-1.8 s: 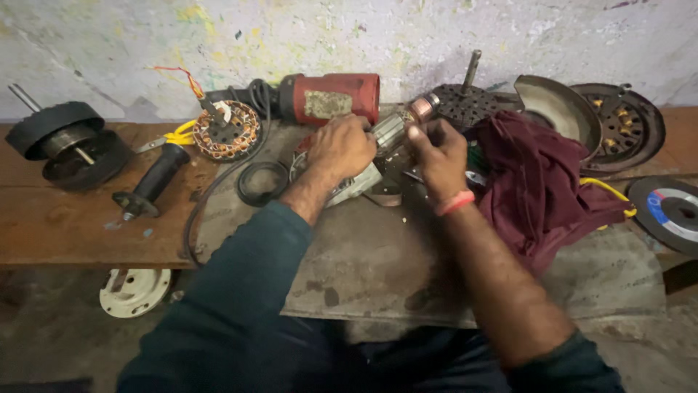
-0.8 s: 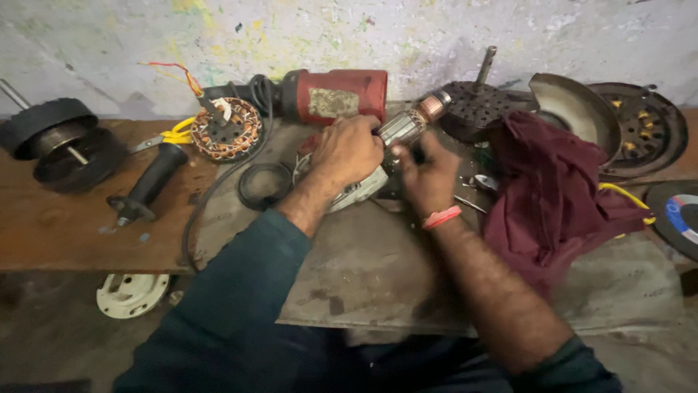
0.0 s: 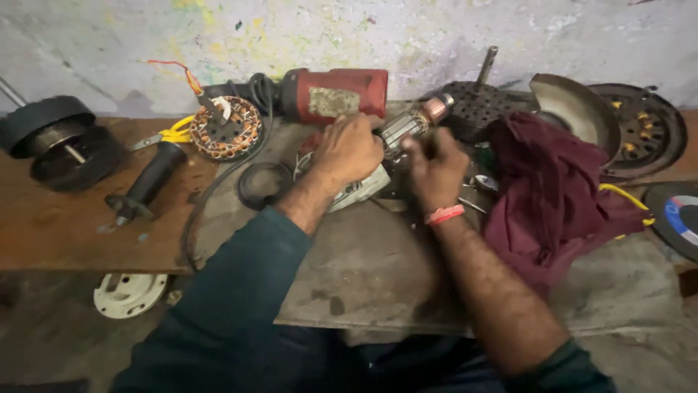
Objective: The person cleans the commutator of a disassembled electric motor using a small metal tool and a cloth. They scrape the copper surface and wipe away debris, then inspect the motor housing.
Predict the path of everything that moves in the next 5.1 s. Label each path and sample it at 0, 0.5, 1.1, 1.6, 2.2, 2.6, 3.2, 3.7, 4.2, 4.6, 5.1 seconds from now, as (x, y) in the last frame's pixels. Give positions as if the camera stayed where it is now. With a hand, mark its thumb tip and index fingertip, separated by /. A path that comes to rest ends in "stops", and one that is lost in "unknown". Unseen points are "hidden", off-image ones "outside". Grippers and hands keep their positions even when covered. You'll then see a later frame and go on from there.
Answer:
small piece of reddish-brown sandpaper: (426, 142) (429, 142) (433, 140) (428, 145) (414, 145) (433, 136) (411, 148) (436, 134) (437, 135) (415, 144) (420, 141)
left hand: (377, 138)/(384, 123) (384, 139)/(384, 121) (379, 139)/(380, 126) (377, 137)/(381, 125) (374, 138)/(376, 128) (377, 139)/(380, 131) (379, 137)/(381, 128) (378, 139)/(379, 130) (378, 140)/(377, 129) (384, 143)/(376, 133) (382, 143)/(376, 136)
right hand: (409, 138)/(432, 146) (414, 138)/(430, 144) (412, 136)/(430, 144) (408, 141)/(426, 148) (405, 141)/(421, 146) (415, 133)/(431, 142) (396, 146)/(412, 146) (416, 134)/(431, 145) (418, 134)/(431, 144) (407, 141)/(426, 145) (411, 138)/(428, 144)

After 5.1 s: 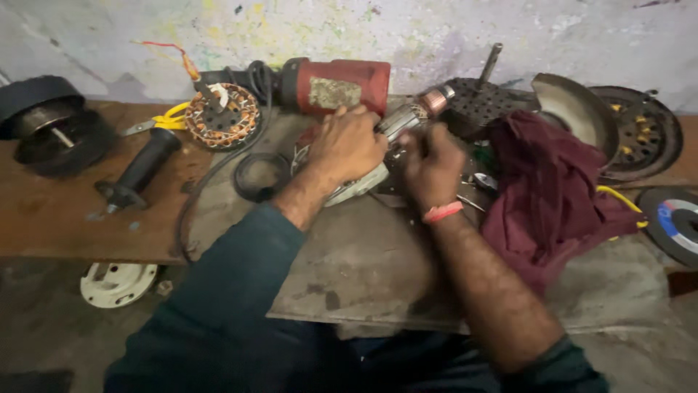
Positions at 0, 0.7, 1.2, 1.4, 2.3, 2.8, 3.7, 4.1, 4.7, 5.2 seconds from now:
small piece of reddish-brown sandpaper: (420, 138) (430, 127) (422, 132) (416, 134) (418, 135) (399, 149) (407, 142) (396, 151) (424, 139) (430, 135)
right hand: (411, 134)/(427, 141) (430, 133)/(431, 132) (420, 131)/(416, 136) (424, 129)/(418, 134) (423, 131)/(416, 141) (415, 133)/(408, 140) (415, 135)/(408, 142) (409, 138)/(403, 144) (428, 143)/(420, 143) (424, 139)/(423, 137)

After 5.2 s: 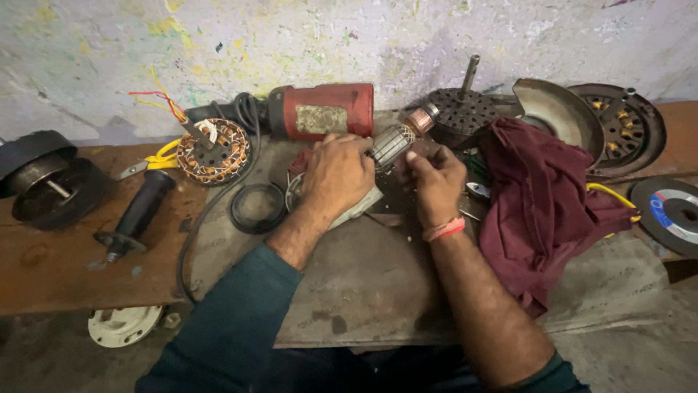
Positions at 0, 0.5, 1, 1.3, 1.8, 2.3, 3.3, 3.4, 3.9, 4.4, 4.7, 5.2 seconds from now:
small piece of reddish-brown sandpaper: (419, 151) (394, 167) (392, 166) (395, 163) (395, 170) (454, 168) stops
thin metal scraping tool: (465, 213) (465, 213) (465, 213) (465, 213) (465, 213) (435, 199) (440, 182) (441, 180) (435, 184) (431, 188) stops
right hand: (413, 155)/(413, 153) (405, 154)/(397, 159) (404, 152)/(398, 157) (408, 149)/(401, 158) (410, 153)/(403, 161) (457, 209)/(454, 192) (418, 164)/(424, 153) (421, 167)/(426, 156) (417, 175)/(418, 163) (414, 179)/(413, 168) stops

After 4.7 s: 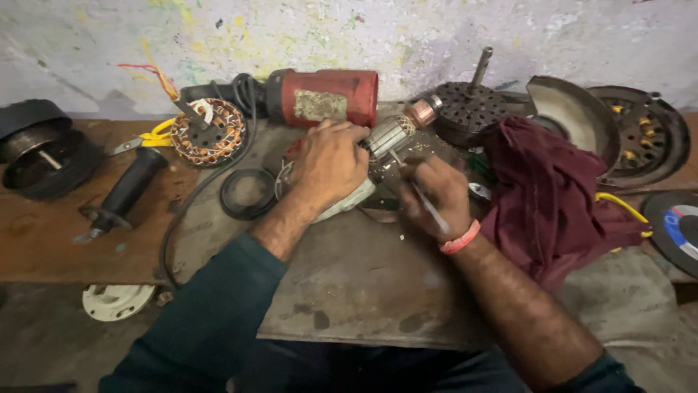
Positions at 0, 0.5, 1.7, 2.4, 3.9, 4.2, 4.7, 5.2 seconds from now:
thin metal scraping tool: (419, 191) (423, 190) (409, 201) (436, 197) (427, 184) (420, 186) (419, 186) (411, 189)

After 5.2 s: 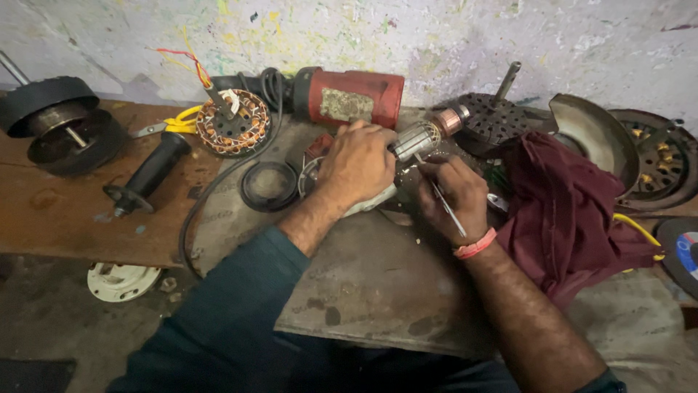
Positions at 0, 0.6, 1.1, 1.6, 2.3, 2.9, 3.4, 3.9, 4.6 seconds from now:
thin metal scraping tool: (440, 194) (437, 200) (438, 203) (434, 202) (456, 194) (445, 197) (443, 199) (456, 196) (457, 194)
right hand: (425, 181)/(426, 168) (422, 186)/(420, 172) (420, 188)/(422, 175) (419, 191)/(417, 177) (439, 178)/(440, 165) (427, 181)/(428, 169) (425, 184)/(426, 173) (441, 175)/(441, 161) (435, 179)/(435, 164)

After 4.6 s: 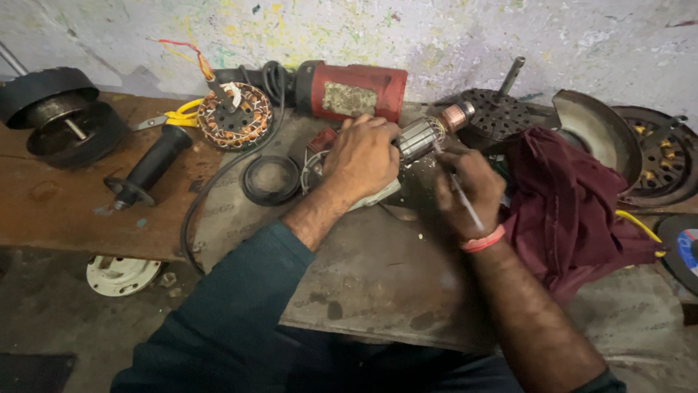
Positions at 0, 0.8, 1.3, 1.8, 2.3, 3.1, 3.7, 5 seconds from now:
right hand: (436, 173)/(436, 158) (447, 165)/(449, 155) (439, 175)/(435, 157) (434, 174)/(429, 154) (432, 177)/(432, 161) (431, 179)/(429, 160) (423, 179)/(419, 164) (448, 170)/(450, 162)

